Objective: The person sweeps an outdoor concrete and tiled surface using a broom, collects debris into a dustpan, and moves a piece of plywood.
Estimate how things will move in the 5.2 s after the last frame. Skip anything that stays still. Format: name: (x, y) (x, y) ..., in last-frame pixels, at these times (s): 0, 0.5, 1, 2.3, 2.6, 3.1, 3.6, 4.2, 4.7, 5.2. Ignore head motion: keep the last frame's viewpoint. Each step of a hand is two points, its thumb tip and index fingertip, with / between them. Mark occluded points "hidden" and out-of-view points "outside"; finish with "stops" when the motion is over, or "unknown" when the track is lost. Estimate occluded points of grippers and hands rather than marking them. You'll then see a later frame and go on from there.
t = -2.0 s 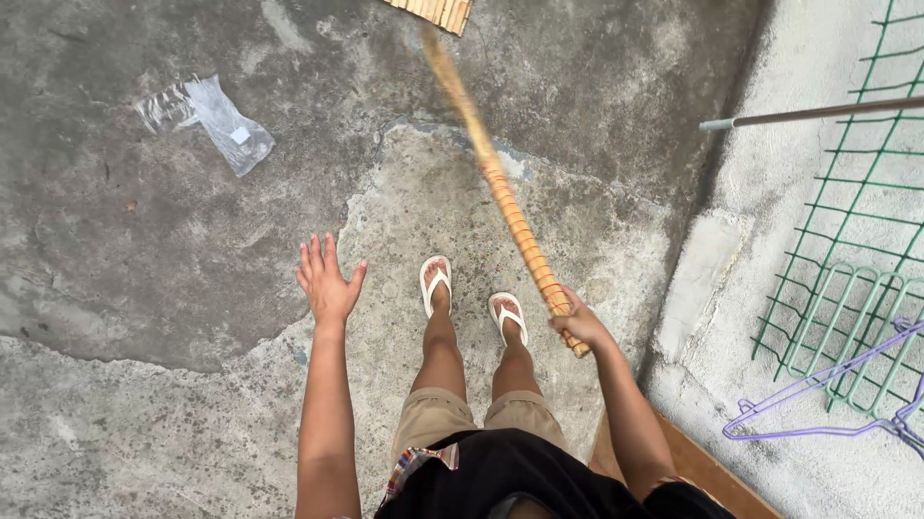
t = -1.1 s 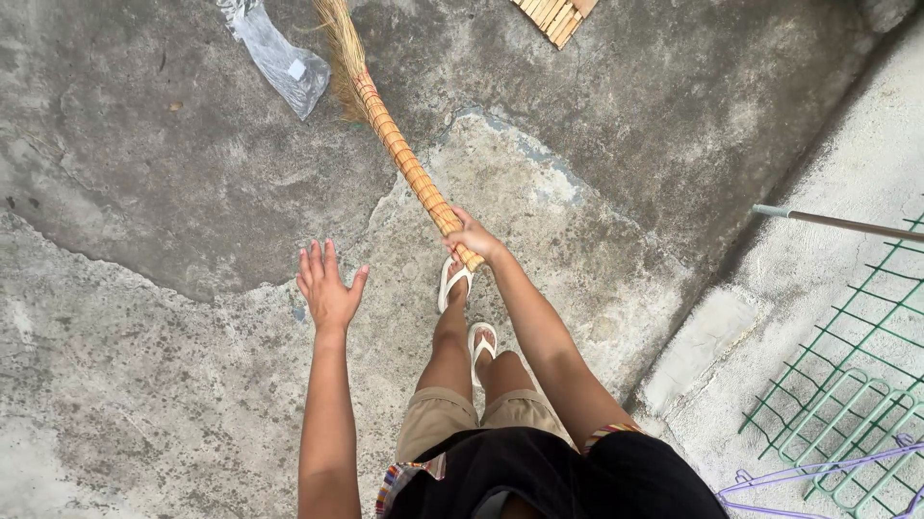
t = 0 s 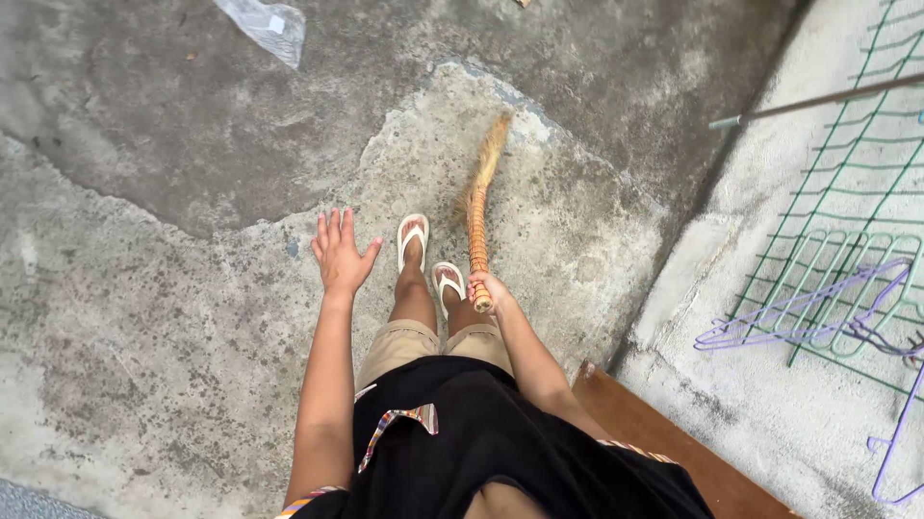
straw broom: (478, 209) (288, 174) (23, 235) outside outside outside outside outside outside outside
left hand: (380, 242)/(344, 209) (174, 338)/(112, 337) outside outside outside outside outside outside outside outside
right hand: (466, 272)/(469, 275) (338, 231)/(339, 239) (97, 253)/(105, 268) outside outside outside outside outside outside outside

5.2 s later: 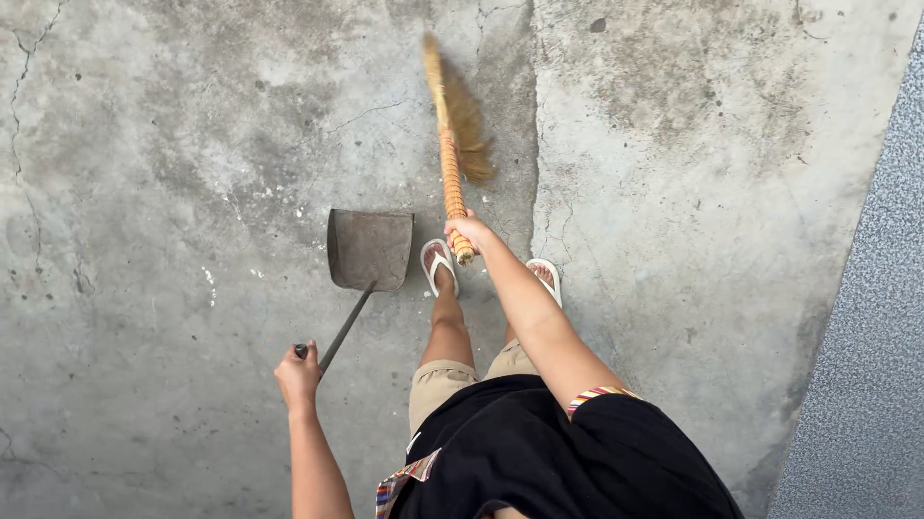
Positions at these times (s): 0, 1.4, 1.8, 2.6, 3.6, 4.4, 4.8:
straw broom: (449, 148) outside outside outside outside outside outside
long-handled metal dustpan: (370, 251) (380, 161) (361, 129) (322, 117) outside outside outside
left hand: (310, 341)/(305, 354) (306, 241)/(315, 255) (300, 172)/(303, 185) (244, 113)/(251, 131) outside outside outside
right hand: (443, 229)/(452, 213) (510, 99)/(509, 93) (673, 44)/(677, 45) outside outside outside outside

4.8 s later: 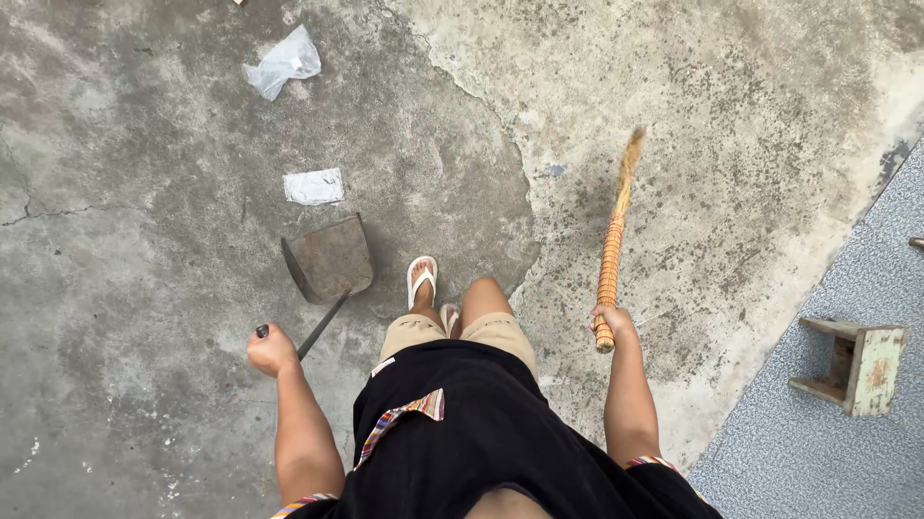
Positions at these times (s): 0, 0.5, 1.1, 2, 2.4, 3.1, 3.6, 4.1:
straw broom: (616, 231) (626, 153) outside (280, 52) (262, 23) (324, 1) (248, 92) (410, 13)
long-handled metal dustpan: (329, 259) (325, 190) (305, 181) (315, 195) (350, 205) (362, 221) (378, 229) (396, 284)
clear plastic bag: (283, 63) (283, 63) (283, 63) (186, 59) (124, 248) stops
left hand: (269, 321)/(273, 329) (284, 283)/(290, 290) (296, 265)/(305, 273) (367, 284)/(391, 283) (411, 291)/(431, 287) (466, 284)/(476, 274) (470, 301)/(474, 292) (474, 349)/(487, 345)
right hand: (589, 306)/(591, 306) (611, 171)/(609, 178) outside/(496, 8) (353, 75)/(338, 70) outside (377, 59)/(380, 57) (368, 28)/(365, 33) (453, 67)/(456, 62)

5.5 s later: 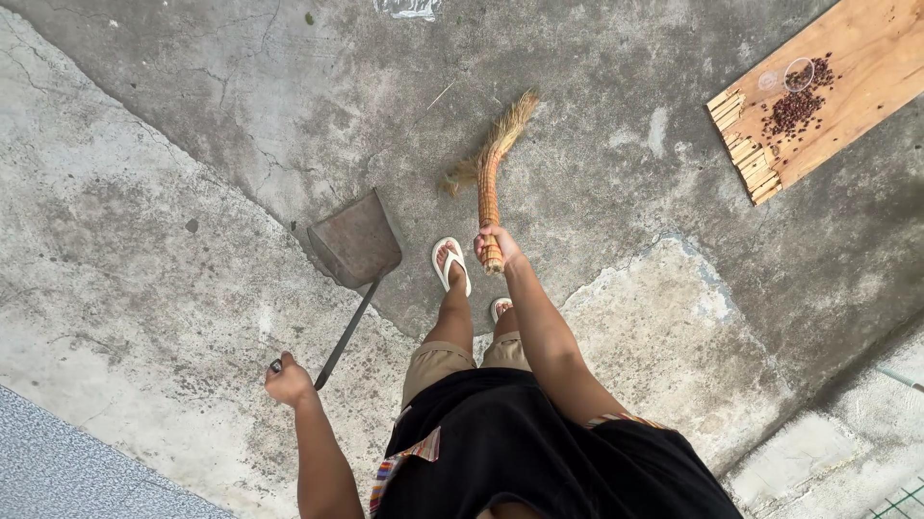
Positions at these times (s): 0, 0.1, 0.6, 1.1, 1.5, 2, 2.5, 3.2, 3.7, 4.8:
straw broom: (488, 173) (493, 163) (482, 196) (375, 367) (338, 314) (414, 142) (250, 213) (271, 143) (114, 161) (192, 2)
long-handled metal dustpan: (355, 241) (354, 243) (320, 330) (288, 428) (284, 434) (248, 330) (140, 279) (78, 333) (60, 270) outside
left hand: (286, 353)/(293, 363) (292, 362)/(300, 372) (316, 484)/(328, 490) outside outside (266, 502)/(275, 506) (161, 477)/(176, 480) (63, 458)/(78, 469) (11, 467)/(22, 474) outside
right hand: (481, 228)/(481, 232) (499, 226)/(497, 231) (550, 276)/(547, 274) (457, 378)/(458, 374) (395, 308)/(403, 309) (469, 175)/(473, 170) (341, 258)/(344, 236) (309, 192)/(329, 180) (207, 226)/(217, 193) (203, 120)/(246, 103)

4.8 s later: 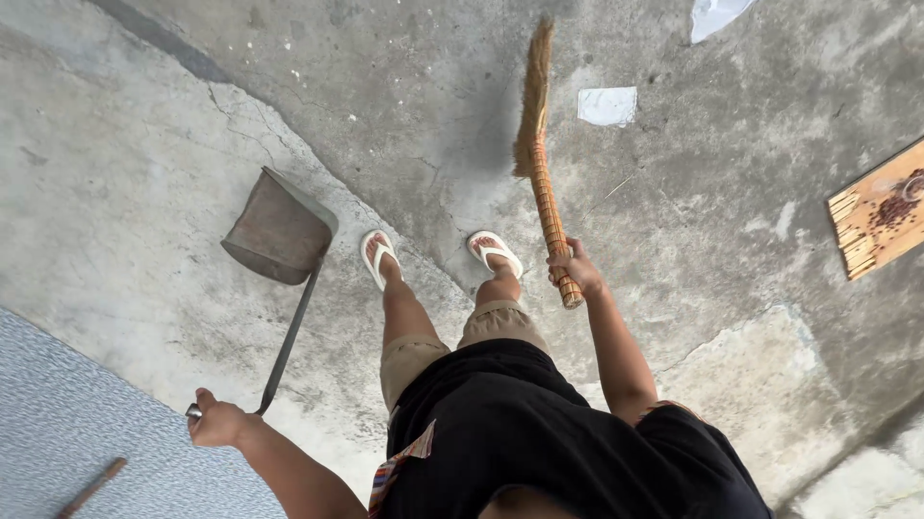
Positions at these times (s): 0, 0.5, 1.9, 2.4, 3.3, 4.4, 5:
straw broom: (540, 161) (278, 232) (489, 143) (310, 61) (203, 76) (426, 58) outside
long-handled metal dustpan: (282, 228) (173, 197) (189, 97) (31, 95) outside (133, 46) outside
left hand: (197, 390)/(204, 395) (64, 371)/(73, 383) (3, 270)/(4, 281) outside outside outside outside
right hand: (550, 260)/(564, 238) (331, 292)/(340, 272) (460, 252)/(486, 233) (322, 151)/(317, 163) (241, 134)/(253, 143) (405, 127)/(433, 124) (263, 100)/(261, 110)

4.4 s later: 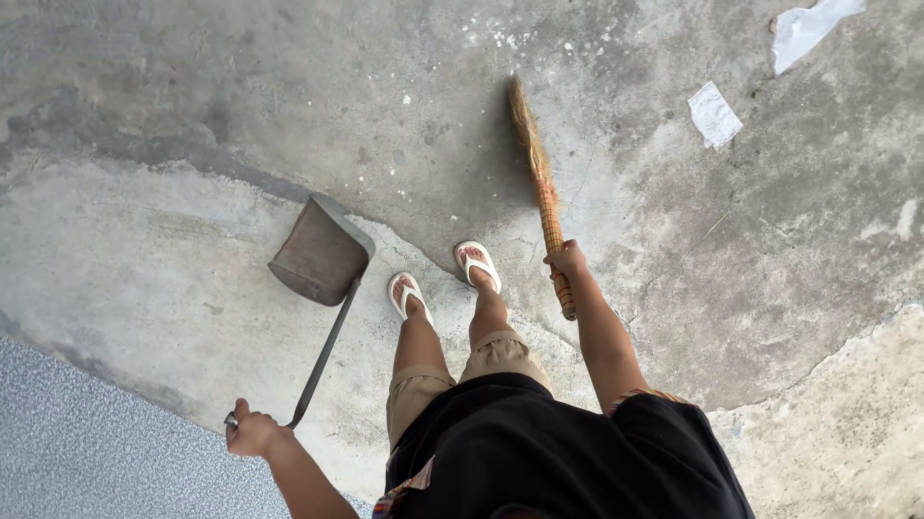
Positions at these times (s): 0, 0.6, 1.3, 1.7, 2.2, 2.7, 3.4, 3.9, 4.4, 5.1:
straw broom: (544, 190) (407, 201) (264, 223) (294, 203) (417, 147) (462, 140) (123, 217) (281, 72) (332, 24) (4, 97)
long-handled metal dustpan: (322, 254) (232, 280) (126, 344) (163, 298) (240, 224) (200, 186) outside outside (55, 152) outside
left hand: (242, 401)/(247, 413) (159, 430)/(161, 443) (64, 471)/(67, 472) (86, 456)/(91, 466) (121, 373)/(124, 385) (72, 320)/(73, 333) outside outside outside outside
right hand: (539, 258)/(556, 243) (437, 284)/(431, 286) (325, 228)/(319, 233) (344, 287)/(356, 258) (446, 216)/(446, 213) (462, 240)/(475, 225) (163, 258)/(179, 258) (318, 131)/(327, 134) (344, 156)/(350, 145) (90, 146)/(111, 140)

